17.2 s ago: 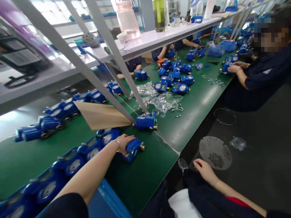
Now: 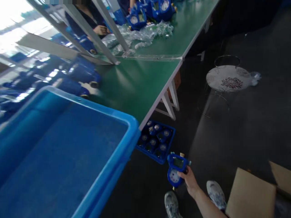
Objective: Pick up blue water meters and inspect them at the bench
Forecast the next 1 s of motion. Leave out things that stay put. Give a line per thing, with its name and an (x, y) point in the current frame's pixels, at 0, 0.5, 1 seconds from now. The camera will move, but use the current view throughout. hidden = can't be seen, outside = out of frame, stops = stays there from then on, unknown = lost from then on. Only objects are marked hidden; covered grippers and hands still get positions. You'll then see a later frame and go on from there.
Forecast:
blue water meter with brass fittings: (176, 170) outside hidden

